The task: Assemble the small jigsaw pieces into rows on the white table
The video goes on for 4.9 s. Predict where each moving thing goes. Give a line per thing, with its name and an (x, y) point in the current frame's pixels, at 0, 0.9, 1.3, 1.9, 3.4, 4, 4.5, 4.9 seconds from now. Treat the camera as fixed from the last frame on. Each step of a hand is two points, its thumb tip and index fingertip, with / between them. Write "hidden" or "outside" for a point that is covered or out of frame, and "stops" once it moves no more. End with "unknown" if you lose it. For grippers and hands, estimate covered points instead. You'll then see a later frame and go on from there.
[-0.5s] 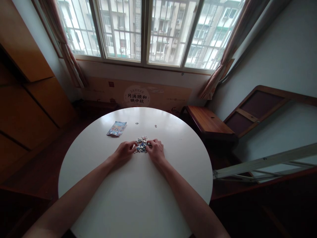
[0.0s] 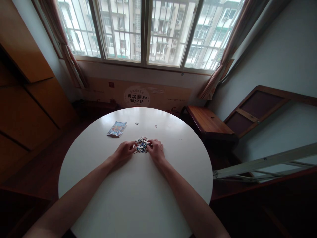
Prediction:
left hand: (136, 147)/(138, 148) (139, 146)/(142, 144) stops
right hand: (148, 145)/(147, 142) (141, 147)/(140, 143) stops

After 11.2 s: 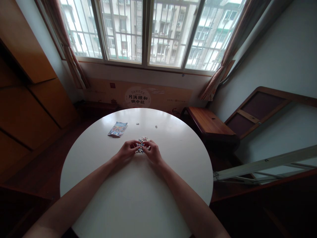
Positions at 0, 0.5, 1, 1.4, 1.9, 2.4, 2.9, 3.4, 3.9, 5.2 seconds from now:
small jigsaw piece: (140, 143) (140, 143) (140, 142) (140, 142) (140, 142) (140, 142) (140, 142) (139, 140) (135, 136) (133, 129)
left hand: (141, 147)/(142, 145) (141, 147)/(142, 144) (141, 147)/(142, 145) (141, 147)/(142, 144) (141, 147)/(142, 144) (142, 147)/(142, 145) (141, 147)/(142, 145) (139, 144)/(139, 141) (135, 138)/(135, 136) (138, 136)/(134, 133)

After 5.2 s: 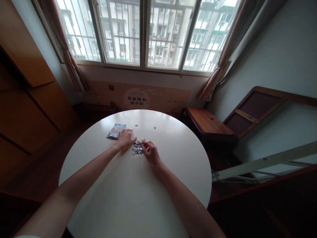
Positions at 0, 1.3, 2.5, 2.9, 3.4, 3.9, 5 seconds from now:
left hand: (136, 137)/(133, 135) (139, 132)/(133, 127) (138, 131)/(134, 125) (137, 140)/(137, 140) (137, 148)/(138, 146) (137, 148)/(138, 148) (139, 150)/(142, 149)
right hand: (143, 147)/(141, 144) (142, 147)/(140, 145) (146, 146)/(144, 144) (149, 146)/(147, 144) (147, 148)/(147, 144) (146, 147)/(144, 145) (142, 150)/(138, 149)

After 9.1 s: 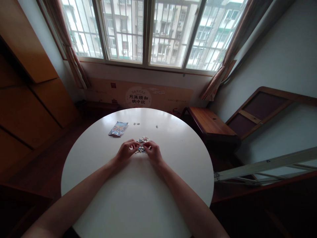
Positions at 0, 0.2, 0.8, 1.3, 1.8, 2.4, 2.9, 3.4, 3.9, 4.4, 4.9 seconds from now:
small jigsaw piece: (143, 144) (143, 145) (143, 144) (143, 144) (143, 144) (143, 144) (143, 144) (143, 144) (143, 144) (144, 144) (159, 141)
right hand: (144, 146)/(142, 146) (144, 146)/(142, 146) (144, 146)/(142, 147) (144, 146)/(142, 146) (144, 146)/(142, 146) (144, 146)/(142, 147) (144, 146)/(142, 146) (144, 146)/(142, 146) (144, 146)/(142, 146) (144, 146)/(143, 146) (161, 140)/(161, 141)

